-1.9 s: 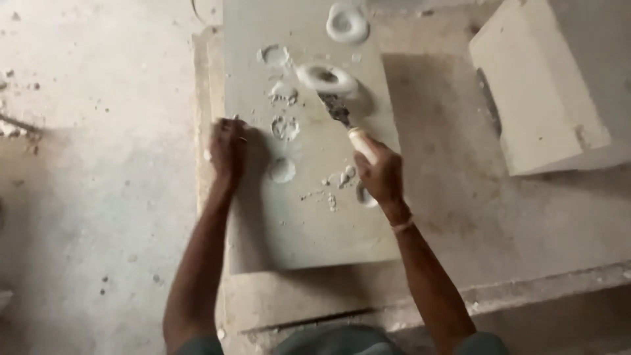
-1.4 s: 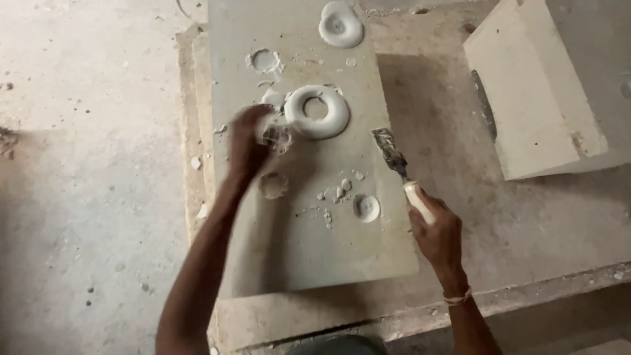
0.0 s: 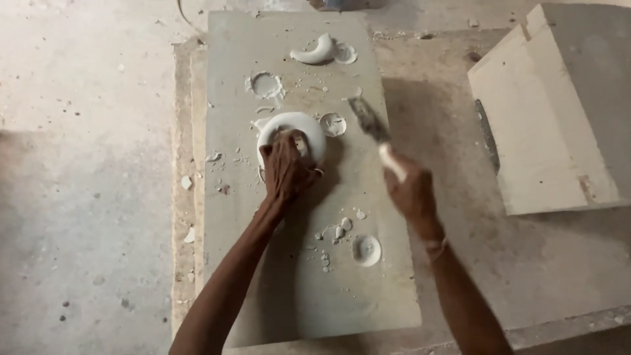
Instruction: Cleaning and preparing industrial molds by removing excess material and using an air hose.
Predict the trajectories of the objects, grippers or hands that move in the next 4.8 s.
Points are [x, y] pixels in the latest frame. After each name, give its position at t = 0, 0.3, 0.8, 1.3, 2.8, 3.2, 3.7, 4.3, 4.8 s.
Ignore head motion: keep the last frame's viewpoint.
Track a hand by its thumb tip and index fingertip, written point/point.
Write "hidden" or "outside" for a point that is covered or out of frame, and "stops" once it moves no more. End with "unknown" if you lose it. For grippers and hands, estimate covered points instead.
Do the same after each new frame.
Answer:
white-handled metal scraper: [380, 141] [354, 45] [354, 96] [348, 136] [258, 106] [263, 109] [258, 119] [287, 163] [340, 29]
smaller rounded white plaster piece: [317, 52] [313, 42] [306, 41] [306, 41] [306, 41] [306, 41] [306, 41] [306, 41] [309, 21]
left hand: [318, 173]/[298, 134] [316, 171]/[300, 132] [322, 176]/[299, 129] [323, 172]/[303, 131] [184, 145]/[171, 133] [225, 153]/[210, 137] [211, 149]/[207, 153] [205, 148]/[213, 159] [205, 154]/[217, 162]
right hand: [386, 160]/[388, 143] [357, 57]/[363, 45] [356, 114]/[356, 98] [358, 161]/[359, 139] [271, 131]/[269, 110] [270, 133]/[271, 111] [271, 138]/[269, 116] [303, 189]/[301, 167] [344, 42]/[347, 30]

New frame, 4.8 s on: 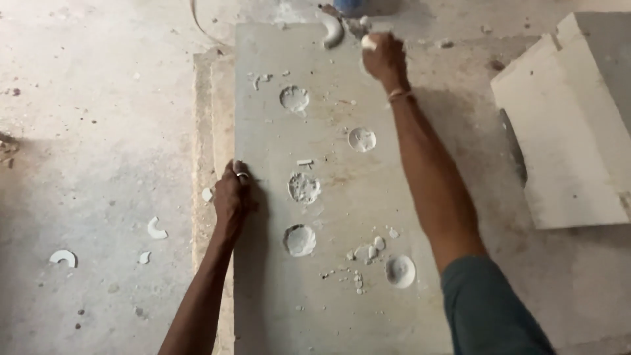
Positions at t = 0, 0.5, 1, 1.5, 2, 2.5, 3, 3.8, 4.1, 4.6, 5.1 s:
white-handled metal scraper: [365, 39] [403, 129] [399, 98] [405, 98] [424, 62] [413, 57] [410, 86] [368, 95] [366, 99] [370, 103] [355, 127]
left hand: [234, 161]/[244, 169] [232, 154]/[235, 159] [238, 155]/[242, 166] [223, 154]/[229, 165] [237, 167]/[239, 173] [228, 152]/[230, 166] [227, 157]/[233, 175] [234, 168]/[229, 162] [238, 153]/[240, 160] [238, 150]/[248, 153] [247, 146]/[245, 140]
right hand: [369, 51]/[372, 40] [408, 155]/[411, 136] [406, 122]/[406, 107] [418, 118]/[413, 100] [445, 76]/[439, 60] [435, 72]/[430, 55] [427, 107]/[424, 89] [372, 112]/[370, 96] [370, 116]/[371, 102] [372, 123]/[377, 104] [359, 152]/[361, 132]

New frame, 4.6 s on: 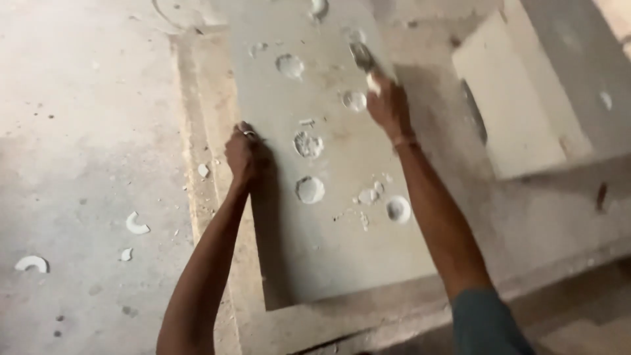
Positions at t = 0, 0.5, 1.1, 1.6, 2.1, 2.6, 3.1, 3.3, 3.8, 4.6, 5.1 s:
white-handled metal scraper: [368, 71] [357, 93] [331, 99] [322, 89] [313, 93] [319, 70] [277, 86] [330, 131] [361, 244] [353, 249] [347, 249]
left hand: [239, 125]/[247, 129] [248, 120]/[243, 116] [245, 120]/[245, 109] [245, 115]/[248, 115] [235, 109]/[258, 127] [235, 112]/[238, 119] [241, 125]/[234, 116] [228, 112]/[244, 122] [250, 155]/[246, 148] [252, 241]/[246, 207] [250, 241]/[243, 216]
right hand: [371, 89]/[374, 72] [363, 117]/[363, 98] [341, 126]/[337, 107] [335, 115]/[335, 96] [320, 118]/[321, 97] [330, 96]/[330, 76] [296, 102]/[295, 83] [343, 151]/[338, 129] [369, 276]/[370, 254] [361, 277]/[363, 255] [357, 280]/[358, 250]

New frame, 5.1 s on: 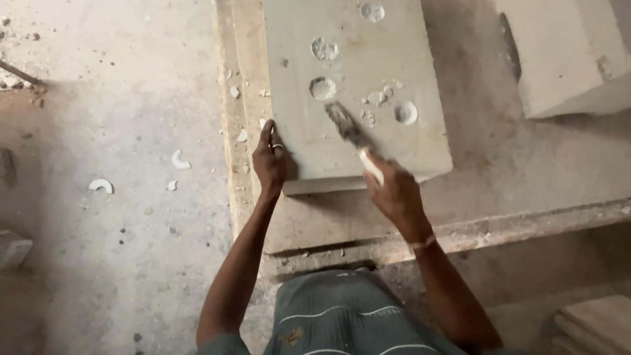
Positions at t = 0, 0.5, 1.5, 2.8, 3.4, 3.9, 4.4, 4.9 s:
white-handled metal scraper: [358, 145] [362, 187] [506, 177] [458, 138] outside [443, 81] outside outside
left hand: [273, 145]/[268, 121] [268, 137]/[267, 126] [431, 143]/[421, 116] [406, 112]/[402, 87] [368, 95]/[361, 74] [376, 94]/[362, 74] [381, 97]/[365, 75] [386, 101]/[370, 80]
right hand: [366, 173]/[368, 147] [376, 221]/[380, 200] [509, 214]/[519, 196] [468, 166]/[470, 143] [413, 18]/[417, 9] [448, 103]/[452, 82] outside outside

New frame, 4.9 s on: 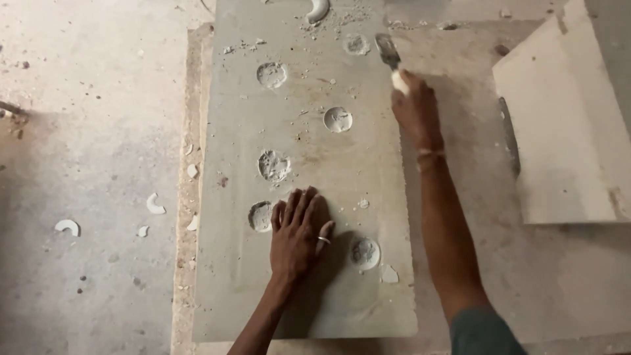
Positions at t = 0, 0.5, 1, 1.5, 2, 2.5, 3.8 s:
white-handled metal scraper: [394, 67] [341, 43] [280, 53] [287, 130] [313, 282] [251, 327] outside
smaller rounded white plaster piece: [318, 10] outside hidden hidden hidden hidden hidden
left hand: [329, 221]/[314, 194] [335, 222]/[313, 191] [333, 224]/[316, 194] [318, 221]/[304, 186] [231, 232]/[205, 214] [223, 257]/[227, 240] [218, 297]/[215, 281]
right hand: [397, 89]/[403, 70] [351, 63]/[352, 43] [294, 76]/[292, 51] [302, 154]/[297, 128] [332, 297]/[332, 270] [281, 341]/[281, 309] outside/[308, 354]

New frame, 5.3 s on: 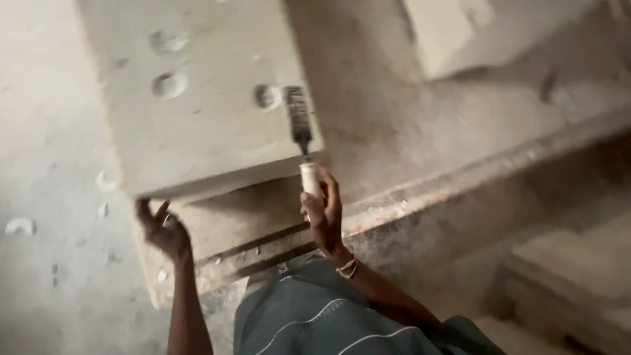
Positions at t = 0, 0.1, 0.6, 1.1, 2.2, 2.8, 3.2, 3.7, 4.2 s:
white-handled metal scraper: [306, 156] [353, 161] [403, 138] [377, 119] [377, 119] [377, 119] hidden hidden hidden
left hand: [166, 218]/[138, 195] [169, 218]/[137, 193] [184, 219]/[164, 194] [217, 224]/[214, 213] [239, 306]/[244, 296] [376, 264]/[372, 262] [471, 216]/[466, 212] [571, 197]/[571, 194] outside
right hand: [305, 195]/[318, 169] [336, 192]/[355, 173] [398, 162]/[419, 154] [278, 279]/[276, 274] outside [420, 325]/[414, 319] [496, 320]/[495, 317] [590, 288]/[588, 285] outside

